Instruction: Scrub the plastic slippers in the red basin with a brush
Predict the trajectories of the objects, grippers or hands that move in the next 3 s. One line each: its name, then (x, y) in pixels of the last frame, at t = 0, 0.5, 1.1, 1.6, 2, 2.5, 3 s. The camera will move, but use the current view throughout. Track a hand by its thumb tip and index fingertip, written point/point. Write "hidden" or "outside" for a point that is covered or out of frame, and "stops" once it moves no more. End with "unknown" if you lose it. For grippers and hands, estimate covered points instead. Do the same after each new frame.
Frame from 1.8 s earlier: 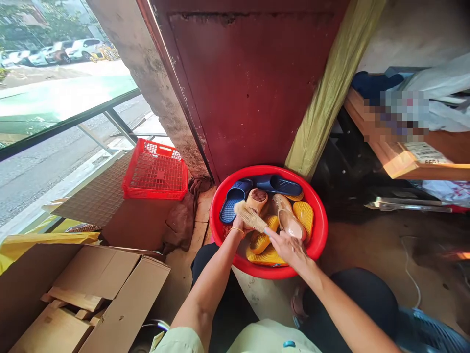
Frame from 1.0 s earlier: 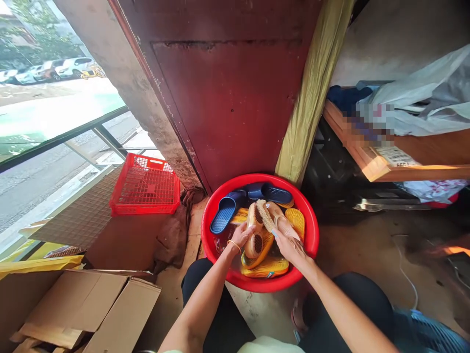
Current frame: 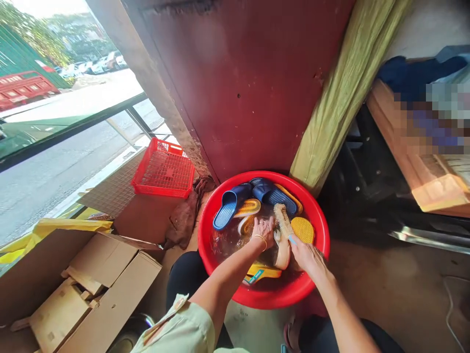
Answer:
scrub brush with blue handle: (284, 224) (287, 236) (286, 230) (284, 232) (292, 228) (271, 221) (257, 232)
blue slide slipper: (231, 205) (231, 205) (236, 198) (235, 200) (258, 219) (244, 231) (254, 229)
left hand: (274, 239)/(272, 219) (264, 241)/(263, 225) (240, 213)/(237, 207) (237, 212)/(237, 214) (246, 236)/(250, 233) (257, 246)/(262, 238) (259, 241)/(261, 240)
right hand: (294, 246)/(288, 240) (301, 263)/(293, 249) (296, 258)/(291, 249) (295, 253)/(290, 244) (309, 252)/(302, 238) (283, 248)/(280, 236) (276, 263)/(269, 248)

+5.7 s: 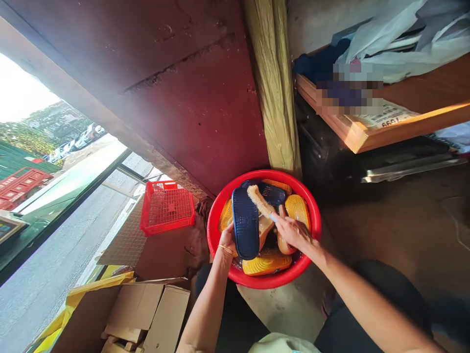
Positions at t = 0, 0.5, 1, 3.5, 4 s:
scrub brush with blue handle: (261, 203) (284, 199) (281, 203) (267, 212) (249, 222)
blue slide slipper: hidden (237, 221) (244, 211) stops
blue slide slipper: (269, 193) (269, 193) (269, 193) (255, 219) (248, 222)
right hand: (279, 225)/(272, 215) (302, 220)/(296, 210) (301, 218)/(295, 213) (284, 235)/(277, 224) (274, 249)/(262, 236)

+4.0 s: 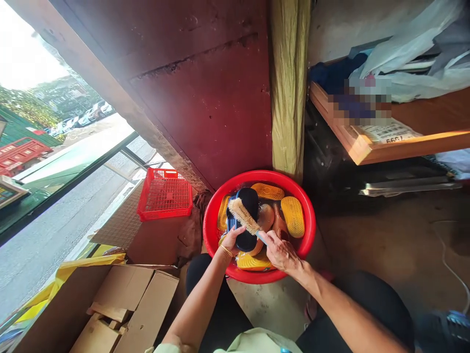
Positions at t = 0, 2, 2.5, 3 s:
scrub brush with blue handle: (246, 219) (276, 203) (279, 207) (274, 205)
blue slide slipper: (247, 218) (257, 218) (256, 220) (251, 229)
left hand: (245, 227)/(248, 224) (257, 245)/(257, 230) (261, 248)/(257, 231) (255, 238)/(242, 224)
right hand: (267, 247)/(257, 234) (279, 219)/(277, 214) (289, 223)/(286, 218) (288, 223)/(283, 215)

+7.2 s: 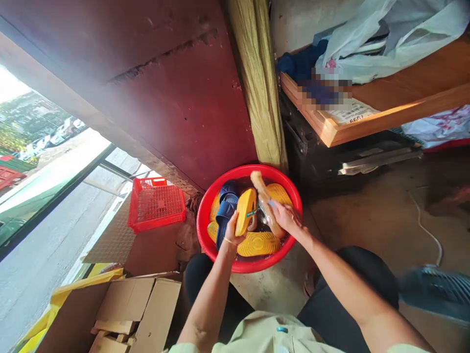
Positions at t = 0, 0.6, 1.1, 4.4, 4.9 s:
scrub brush with blue handle: (261, 189) (262, 194) (273, 195) (244, 204) (264, 197)
yellow clog with teal lining: (258, 244) (262, 244) (259, 235) (244, 213) (248, 209)
right hand: (275, 208)/(272, 202) (276, 212)/(272, 206) (281, 212)/(279, 208) (264, 224)/(259, 213) (277, 216)/(275, 205)

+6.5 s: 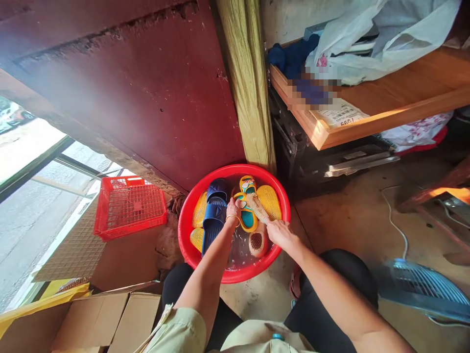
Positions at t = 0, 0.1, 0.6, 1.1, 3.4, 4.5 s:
scrub brush with blue handle: (258, 208) (256, 207) (250, 209) (255, 213) hidden (224, 219)
blue slide slipper: (214, 223) (214, 223) (214, 223) (221, 221) (217, 245) (217, 245)
yellow and navy cartoon slipper: (200, 210) (200, 210) (200, 210) (200, 210) (211, 214) (225, 217)
right hand: (272, 228)/(266, 222) (269, 226)/(265, 220) (265, 231)/(259, 219) (271, 238)/(267, 223) unknown

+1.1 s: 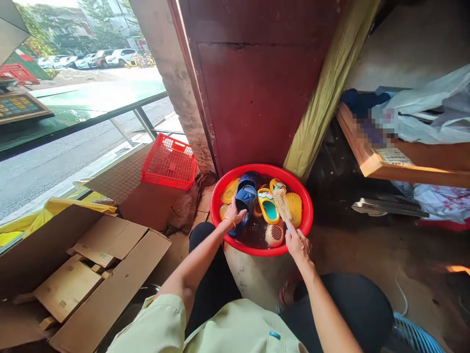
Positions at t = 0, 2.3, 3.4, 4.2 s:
scrub brush with blue handle: (283, 209) hidden (258, 201) (277, 207)
blue slide slipper: (243, 207) (246, 218) stops
yellow and navy cartoon slipper: (231, 190) (246, 194) (255, 202) (243, 199)
left hand: (246, 210)/(236, 198) (240, 199)/(238, 192) (247, 203)/(249, 201) (233, 196)/(236, 194)

